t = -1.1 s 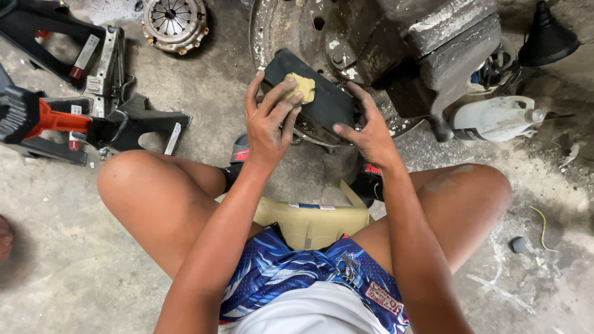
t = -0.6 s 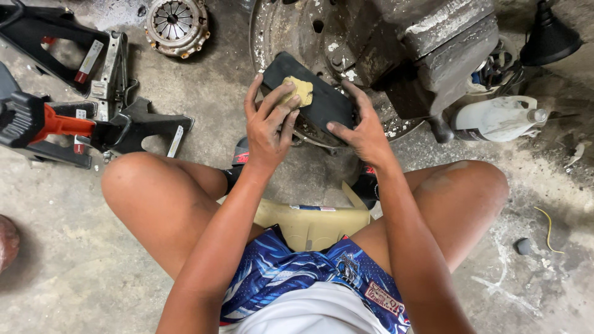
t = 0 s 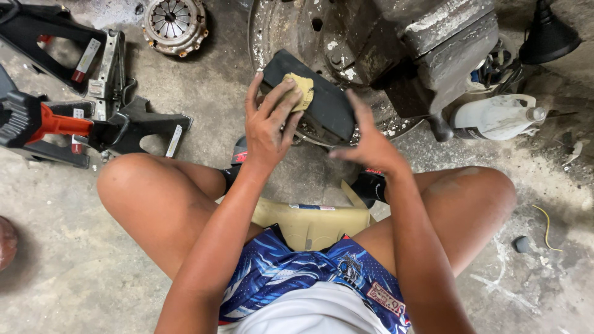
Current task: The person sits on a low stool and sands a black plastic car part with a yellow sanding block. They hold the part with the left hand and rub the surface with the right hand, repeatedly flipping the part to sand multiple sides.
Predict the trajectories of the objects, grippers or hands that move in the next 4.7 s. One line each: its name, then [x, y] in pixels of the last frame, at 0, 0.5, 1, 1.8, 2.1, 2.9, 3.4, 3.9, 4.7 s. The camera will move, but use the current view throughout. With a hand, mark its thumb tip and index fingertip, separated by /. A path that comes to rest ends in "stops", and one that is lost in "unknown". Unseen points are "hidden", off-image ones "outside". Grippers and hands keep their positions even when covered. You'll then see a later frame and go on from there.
yellow sanding block: [299, 92] [326, 122] [319, 115] [303, 100] [341, 141] [334, 136] [304, 99] [304, 97] [339, 133]
left hand: [298, 113]/[298, 96] [305, 132]/[325, 122] [303, 119]/[319, 114] [296, 120]/[312, 107] [328, 152]/[343, 142] [318, 139]/[330, 133] [302, 117]/[317, 101] [291, 99]/[308, 94] [330, 147]/[340, 140]
right hand: [331, 158]/[350, 91] [327, 149]/[341, 94] [328, 147]/[338, 94] [323, 149]/[333, 95] [325, 141]/[335, 94] [325, 146]/[337, 95] [323, 148]/[335, 94] [325, 153]/[331, 99] [327, 140]/[336, 93]

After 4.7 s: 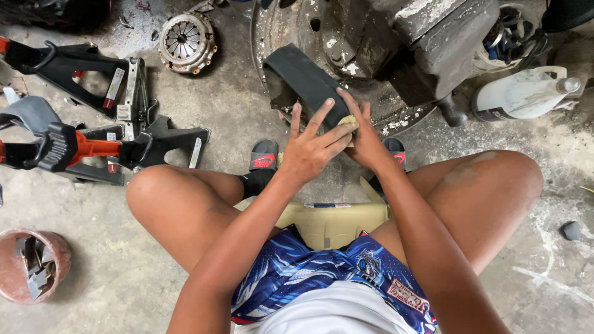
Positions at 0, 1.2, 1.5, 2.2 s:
black plastic car part: [306, 87] [302, 97] [306, 101] [300, 94]
yellow sanding block: [347, 128] [327, 121] [259, 79] [346, 132]
left hand: [339, 144]/[348, 135] [316, 128]/[326, 124] [259, 100]/[264, 78] [336, 151]/[349, 141]
right hand: [337, 136]/[340, 89] [333, 151]/[333, 100] [331, 149]/[331, 98] [335, 145]/[335, 98]

